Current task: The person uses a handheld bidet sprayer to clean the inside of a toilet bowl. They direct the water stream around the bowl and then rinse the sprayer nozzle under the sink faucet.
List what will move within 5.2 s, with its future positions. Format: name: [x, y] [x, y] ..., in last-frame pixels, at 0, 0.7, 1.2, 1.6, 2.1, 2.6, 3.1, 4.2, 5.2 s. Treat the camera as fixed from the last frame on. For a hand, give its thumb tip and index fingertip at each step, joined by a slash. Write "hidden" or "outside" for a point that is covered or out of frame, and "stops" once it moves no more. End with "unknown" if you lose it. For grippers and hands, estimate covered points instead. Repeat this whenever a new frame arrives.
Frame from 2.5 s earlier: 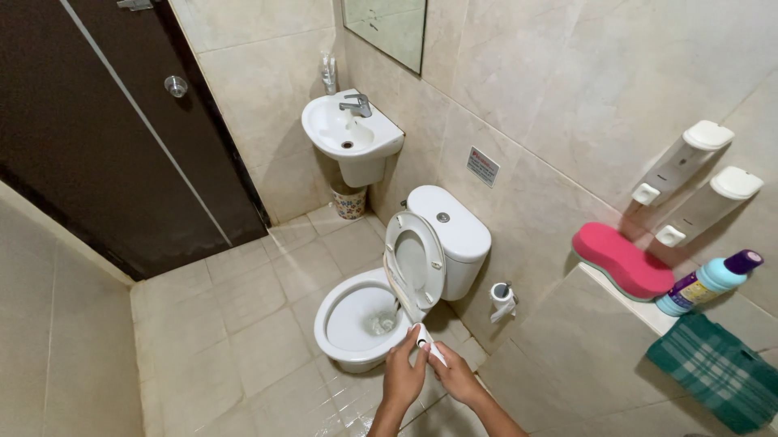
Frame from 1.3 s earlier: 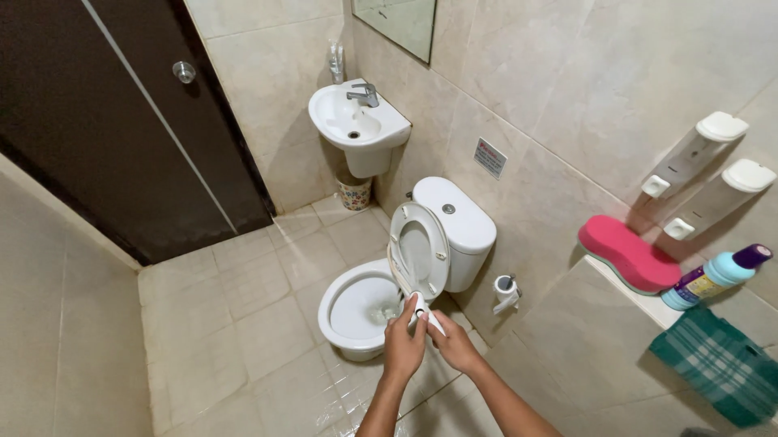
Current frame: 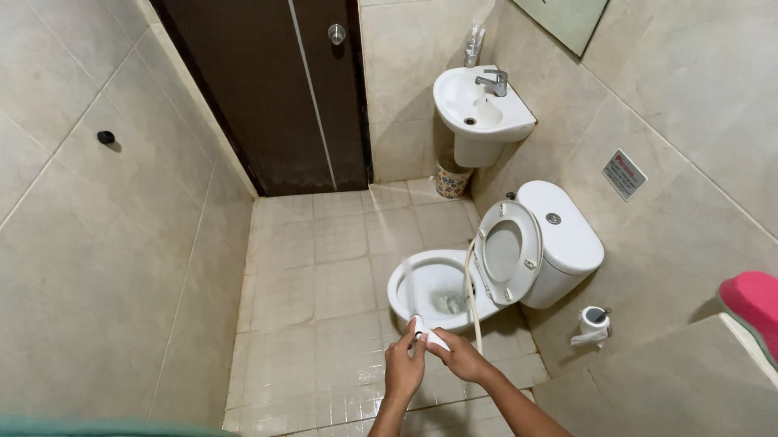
white handheld bidet sprayer with hose: [428, 334] [494, 341] [535, 354] [538, 357] [519, 361] [498, 369] [473, 378] [479, 383] [467, 380]
left hand: [424, 337]/[413, 318] [493, 343]/[480, 322] [539, 355]/[525, 333] [544, 361]/[527, 339] [525, 365]/[504, 345] [501, 376]/[480, 354] [472, 386]/[451, 365] [477, 384]/[463, 370] [461, 384]/[450, 366]
right hand: [427, 345]/[424, 338] [493, 352]/[489, 344] [531, 364]/[526, 359] [535, 368]/[531, 365] [520, 373]/[513, 362] [501, 383]/[492, 370] [479, 393]/[478, 381] [482, 395]/[486, 389] [468, 392]/[472, 385]

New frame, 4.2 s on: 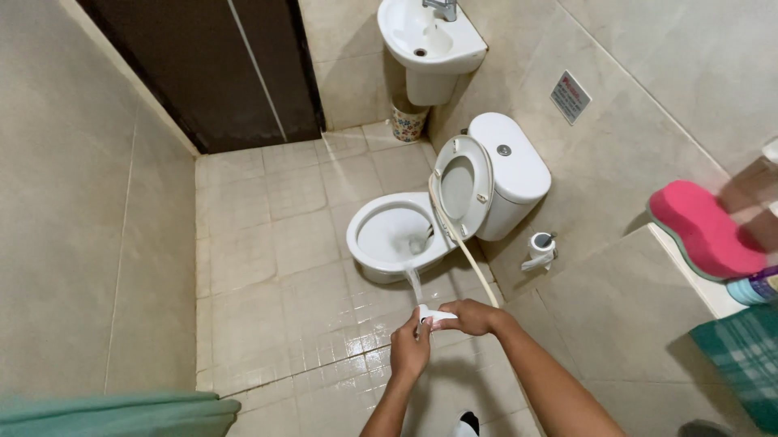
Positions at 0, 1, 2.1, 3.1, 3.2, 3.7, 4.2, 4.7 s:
white handheld bidet sprayer with hose: [433, 317] [422, 315] [407, 315] [425, 303] [426, 303] [427, 303] [417, 308] [405, 311]
left hand: [430, 318]/[418, 307] [415, 320]/[405, 305] [402, 321]/[388, 303] [421, 309]/[409, 291] [421, 308]/[410, 290] [420, 306]/[411, 287] [414, 310]/[405, 298] [400, 312]/[392, 301]
right hand: [436, 327]/[441, 321] [423, 326]/[428, 319] [407, 328]/[413, 319] [423, 316]/[431, 311] [425, 316]/[431, 310] [424, 316]/[429, 304] [421, 320]/[422, 300] [404, 320]/[402, 306]

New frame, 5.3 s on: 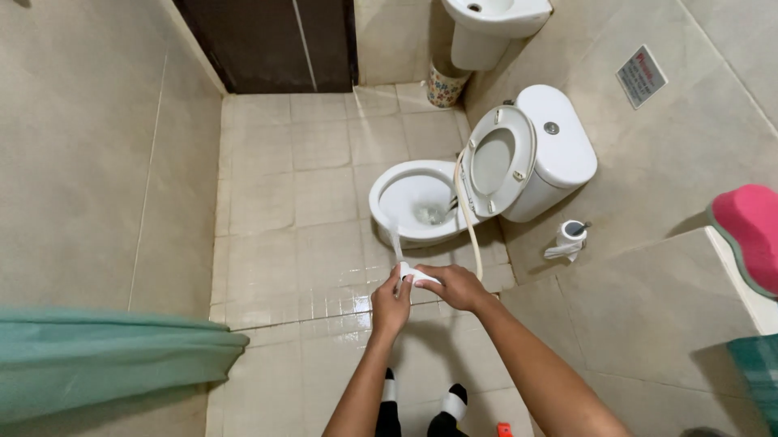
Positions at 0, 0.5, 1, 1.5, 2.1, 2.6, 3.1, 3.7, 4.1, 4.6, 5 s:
white handheld bidet sprayer with hose: [416, 276] [441, 280] [468, 279] [480, 276] [480, 276] [477, 276] [463, 274] [444, 274] [425, 273] [411, 273] [417, 270]
left hand: [410, 277]/[399, 264] [436, 282]/[423, 267] [462, 285]/[449, 267] [480, 296]/[466, 271] [483, 302]/[469, 276] [483, 302]/[467, 275] [467, 300]/[451, 271] [444, 292]/[429, 269] [424, 290]/[412, 268] [409, 292]/[399, 269] [413, 287]/[404, 264]
right hand: [418, 285]/[416, 269] [446, 290]/[442, 272] [473, 290]/[467, 271] [484, 286]/[479, 268] [483, 286]/[479, 266] [481, 287]/[476, 267] [468, 285]/[464, 266] [447, 284]/[446, 267] [428, 283]/[428, 266] [414, 283]/[415, 266] [418, 281]/[422, 264]

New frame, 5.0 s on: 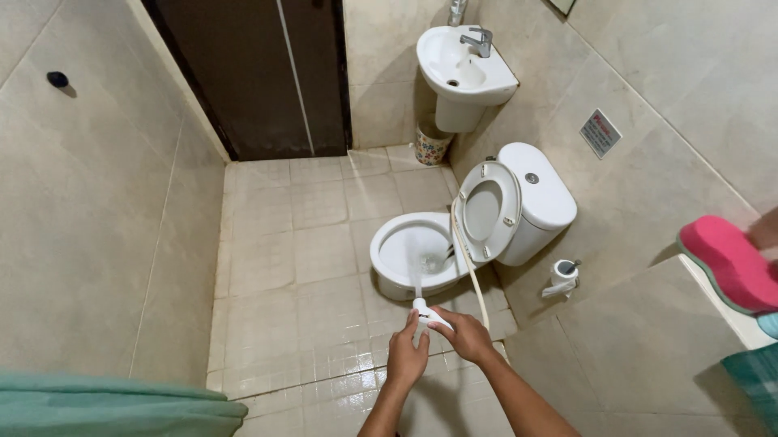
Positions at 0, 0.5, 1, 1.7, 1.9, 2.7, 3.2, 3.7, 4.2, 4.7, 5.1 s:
white handheld bidet sprayer with hose: [428, 314] [438, 313] [440, 317] [443, 322] [440, 318] [442, 314] [446, 319] [436, 317] [431, 320] [441, 316] [453, 306]
left hand: [426, 331]/[415, 309] [436, 330]/[424, 307] [438, 335]/[427, 311] [440, 341]/[429, 315] [439, 337]/[426, 311] [439, 331]/[427, 303] [442, 332]/[431, 309] [434, 330]/[421, 307] [431, 333]/[416, 312] [445, 332]/[426, 310] [460, 322]/[441, 301]
right hand: [430, 325]/[432, 308] [440, 325]/[443, 308] [442, 328]/[445, 311] [444, 333]/[448, 315] [442, 329]/[446, 312] [440, 323]/[447, 309] [445, 328]/[449, 312] [437, 326]/[440, 310] [434, 329]/[433, 313] [447, 326]/[441, 310] [458, 317]/[452, 301]

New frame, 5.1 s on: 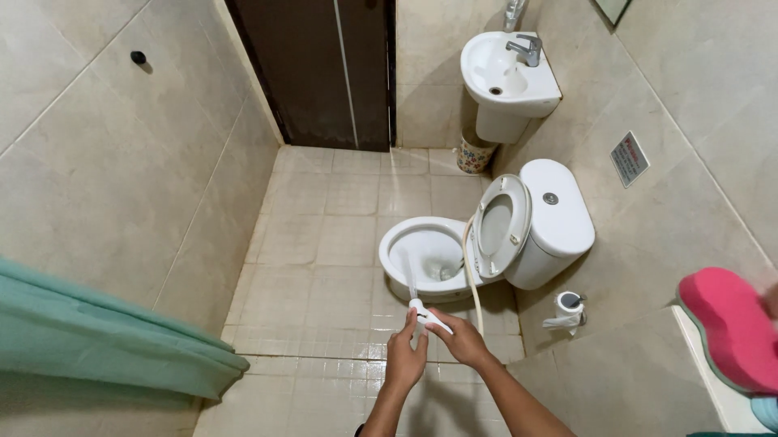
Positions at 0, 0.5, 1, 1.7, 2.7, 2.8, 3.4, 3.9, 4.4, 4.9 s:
white handheld bidet sprayer with hose: [425, 314] [446, 314] [460, 316] [439, 313] [408, 322] [411, 323] [438, 326] [447, 324] [441, 317] [417, 317]
left hand: [425, 331]/[413, 307] [445, 331]/[433, 304] [458, 332]/[448, 306] [436, 327]/[427, 303] [404, 340]/[396, 315] [407, 339]/[400, 314] [432, 342]/[426, 315] [441, 339]/[435, 312] [437, 337]/[430, 309] [413, 336]/[405, 308]
right hand: [428, 327]/[429, 310] [447, 326]/[449, 308] [459, 328]/[465, 312] [440, 324]/[445, 308] [409, 331]/[413, 318] [411, 332]/[416, 319] [437, 335]/[443, 323] [445, 332]/[453, 320] [439, 327]/[447, 315] [416, 326]/[422, 311]

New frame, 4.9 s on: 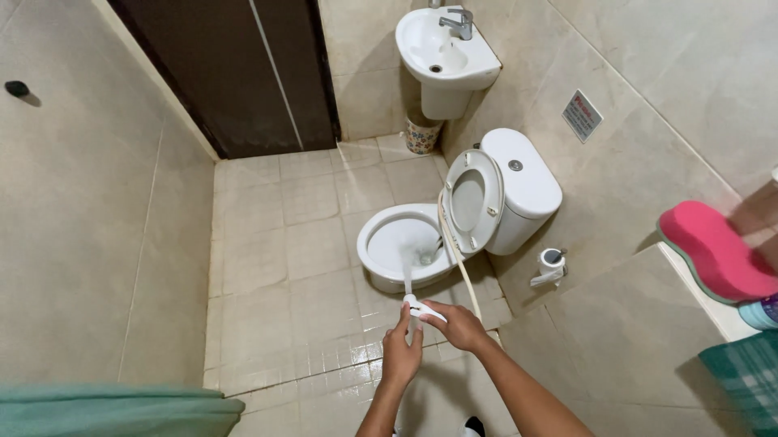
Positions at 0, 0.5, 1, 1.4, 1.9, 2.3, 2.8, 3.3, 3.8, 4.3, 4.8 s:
white handheld bidet sprayer with hose: [419, 308] [414, 306] [444, 302] [461, 300] [452, 295] [439, 293] [435, 287] [428, 292] [417, 300] [440, 303] [461, 296]
left hand: [420, 328]/[405, 302] [415, 327]/[398, 300] [445, 323]/[429, 295] [463, 319]/[445, 292] [454, 308]/[436, 289] [439, 303]/[424, 288] [435, 298]/[418, 283] [430, 305]/[413, 289] [421, 311]/[403, 298] [444, 310]/[425, 299] [465, 303]/[447, 292]
right hand: [422, 318]/[422, 302] [417, 317]/[418, 301] [445, 313]/[447, 296] [464, 310]/[465, 292] [454, 306]/[455, 289] [439, 303]/[440, 297] [435, 297]/[435, 292] [430, 304]/[429, 298] [420, 309]/[421, 306] [440, 312]/[443, 311] [460, 306]/[469, 307]

